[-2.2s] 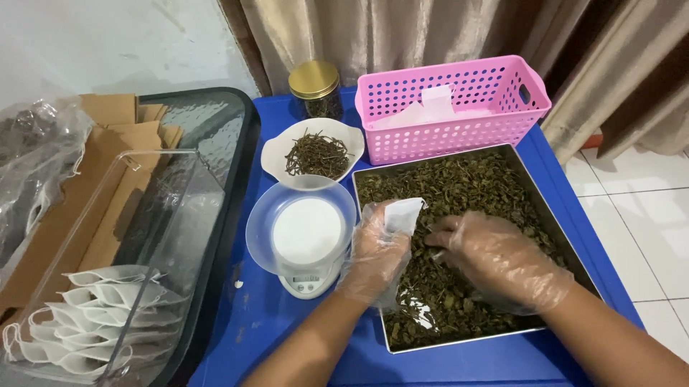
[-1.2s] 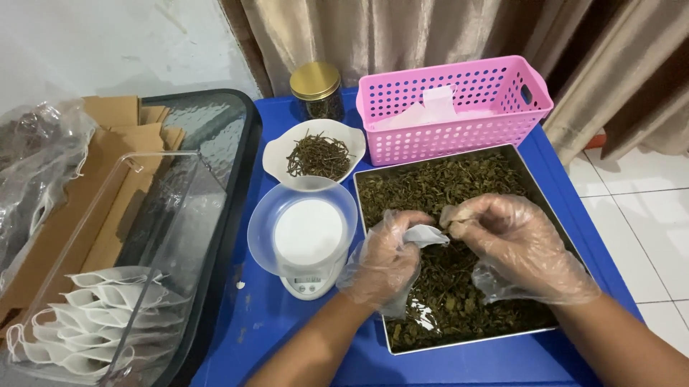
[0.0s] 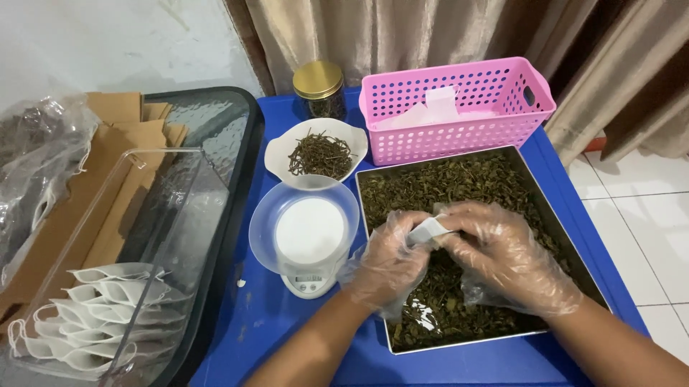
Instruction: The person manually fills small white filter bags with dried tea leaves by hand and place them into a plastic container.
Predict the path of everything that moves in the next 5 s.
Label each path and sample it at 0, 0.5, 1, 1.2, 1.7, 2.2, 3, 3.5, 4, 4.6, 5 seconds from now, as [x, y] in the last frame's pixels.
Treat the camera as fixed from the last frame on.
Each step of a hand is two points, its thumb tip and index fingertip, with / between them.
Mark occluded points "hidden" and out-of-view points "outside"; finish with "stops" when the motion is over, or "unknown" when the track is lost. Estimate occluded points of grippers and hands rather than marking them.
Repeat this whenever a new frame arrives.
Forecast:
white filter bag: [426, 231] [429, 228] [415, 215] [415, 214] [423, 223] [427, 232] [428, 234] [423, 233] [421, 227] [428, 229] [423, 223]
left hand: [419, 234]/[433, 221] [441, 241]/[436, 220] [419, 218]/[416, 204] [416, 217]/[414, 202] [418, 231]/[421, 212] [398, 213]/[427, 234] [398, 219]/[436, 238] [394, 216]/[430, 235] [433, 234]/[440, 228] [431, 232]/[435, 217] [425, 227]/[429, 214]
right hand: [443, 240]/[433, 223] [457, 235]/[437, 223] [440, 241]/[440, 245] [436, 260]/[435, 256] [469, 209]/[459, 205] [454, 225]/[449, 217] [453, 230]/[445, 216] [445, 237]/[437, 224] [443, 241]/[429, 225] [456, 232]/[442, 219] [452, 231]/[449, 220]

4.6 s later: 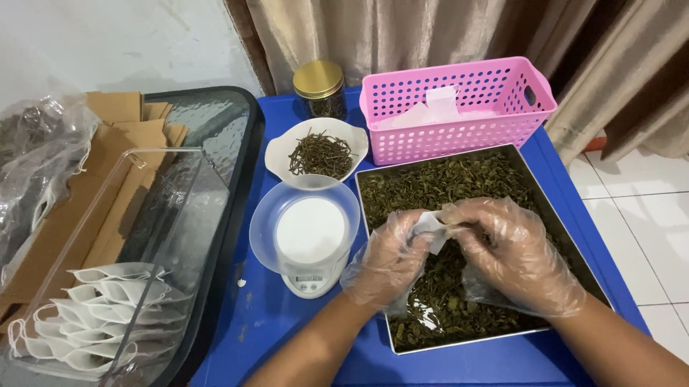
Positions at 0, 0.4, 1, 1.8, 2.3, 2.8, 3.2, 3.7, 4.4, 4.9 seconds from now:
white filter bag: [430, 229] [425, 223] [417, 217] [427, 235] [430, 231] [431, 236] [432, 237] [432, 236] [427, 230] [425, 232]
left hand: [433, 232]/[437, 218] [427, 227]/[430, 214] [411, 224]/[415, 203] [420, 237]/[437, 226] [422, 241]/[433, 222] [424, 245]/[437, 226] [397, 220]/[438, 244] [441, 238]/[441, 245] [442, 241]/[438, 223] [422, 228]/[430, 221]
right hand: [458, 232]/[444, 219] [454, 231]/[451, 220] [446, 270]/[440, 257] [458, 232]/[451, 221] [461, 225]/[456, 221] [466, 224]/[452, 219] [460, 228]/[454, 216] [463, 228]/[454, 218] [444, 241]/[432, 223] [440, 245]/[427, 232]

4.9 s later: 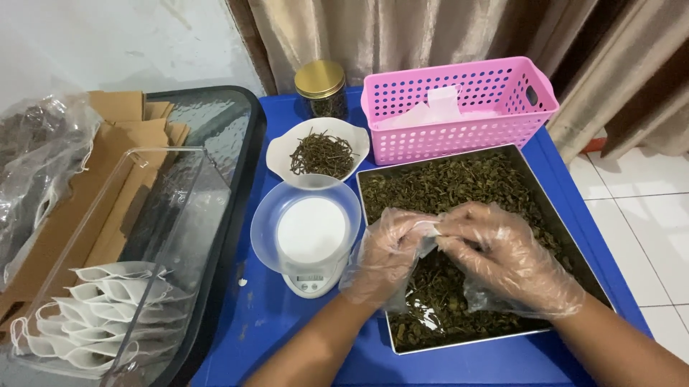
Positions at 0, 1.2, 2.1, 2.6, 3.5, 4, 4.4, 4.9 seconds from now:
white filter bag: [425, 231] [445, 220] [293, 237] [293, 237] [293, 237] [293, 237] [293, 237] [276, 241]
left hand: [423, 227]/[431, 220] [452, 264]/[437, 256] [455, 291]/[464, 271] [412, 263]/[423, 243] [353, 285]/[361, 266] [387, 249]/[393, 227] [442, 284]/[438, 272] [438, 293]/[414, 306]
right hand: [440, 244]/[427, 231] [452, 207]/[453, 196] [364, 267]/[356, 271] [366, 263]/[365, 268] [368, 259]/[366, 265] [354, 254]/[353, 258] [300, 233]/[284, 217] [271, 221]/[256, 222]

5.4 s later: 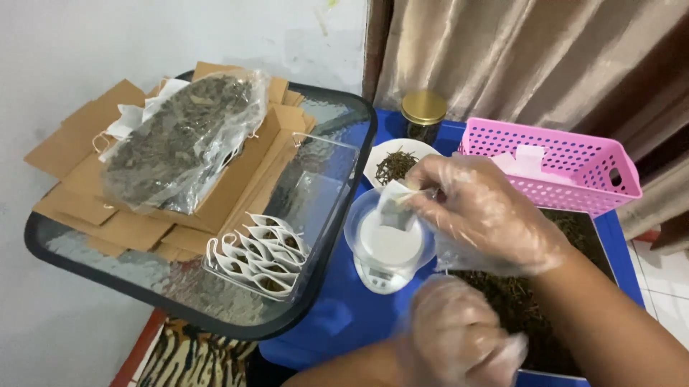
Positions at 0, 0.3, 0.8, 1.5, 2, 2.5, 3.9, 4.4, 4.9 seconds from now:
white filter bag: [396, 206] [313, 186] [272, 213] [263, 218] [262, 223] [275, 216] stops
left hand: [521, 335]/[493, 345] [344, 320]/[284, 310] [304, 287]/[195, 268] [299, 288]/[199, 264] [298, 290]/[203, 257] [298, 292]/[208, 257] unknown
right hand: [398, 197]/[404, 206] [332, 184]/[338, 188] [268, 214]/[284, 217] [281, 254]/[290, 222] [221, 205]/[276, 226] [237, 192]/[295, 202] [493, 330]/[484, 306] [529, 381]/[519, 373] outside/[499, 369]

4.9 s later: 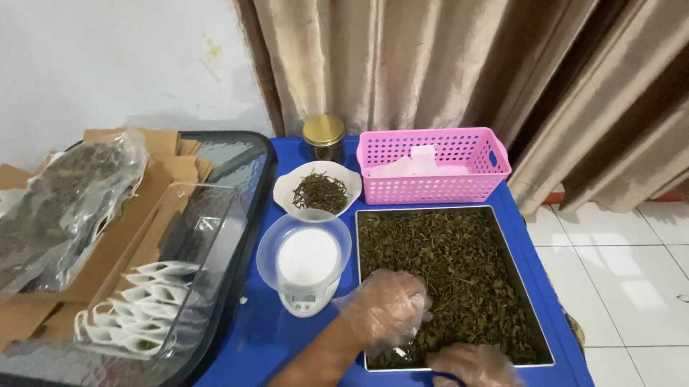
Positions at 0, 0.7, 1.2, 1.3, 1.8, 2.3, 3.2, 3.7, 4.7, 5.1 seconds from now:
white filter bag: [423, 157] [423, 157] [420, 150] [420, 148] [416, 138] [414, 258] [403, 269] [400, 257] [403, 265] [404, 265]
left hand: [382, 287]/[411, 283] [406, 283]/[409, 283] unknown
right hand: [434, 381]/[426, 361] [432, 210]/[436, 217] [400, 176]/[416, 172] [403, 174]/[414, 171] [428, 132]/[431, 136] [431, 250]/[420, 260] [410, 269]/[399, 263] [409, 271]/[404, 268] [406, 271]/[405, 269] [413, 272]/[410, 266]

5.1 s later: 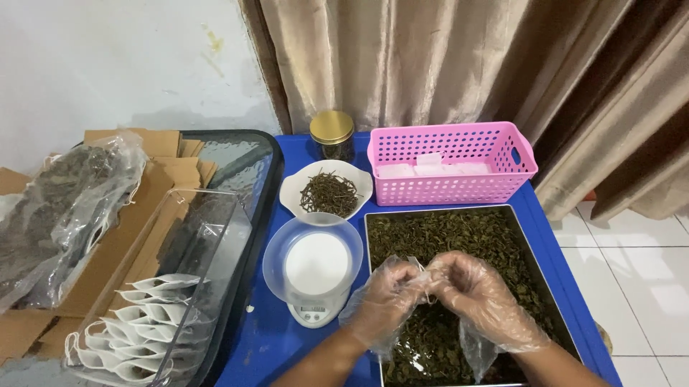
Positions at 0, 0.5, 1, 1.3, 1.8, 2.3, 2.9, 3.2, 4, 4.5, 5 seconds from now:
white filter bag: [421, 276] [418, 275] [428, 288] [431, 294] [432, 307] [434, 311] [428, 309] [440, 336] [432, 341] [434, 335] [414, 281]
left hand: [423, 281]/[424, 283] [419, 272]/[419, 284] [433, 289]/[433, 308] [427, 305]/[426, 310] [435, 316]/[440, 306] [432, 323]/[433, 316] [433, 312]/[434, 319] [439, 346]/[428, 339] [433, 350]/[414, 341] [437, 340]/[418, 340] [438, 292]/[422, 273]
right hand: [433, 286]/[429, 279] [435, 288]/[424, 278] [409, 285]/[423, 260] [438, 285]/[417, 255] [433, 322]/[417, 256] [430, 324]/[434, 317] [440, 304]/[436, 291] [467, 288]/[470, 267] [459, 275]/[446, 252] [461, 295]/[448, 283] [463, 269]/[448, 254]

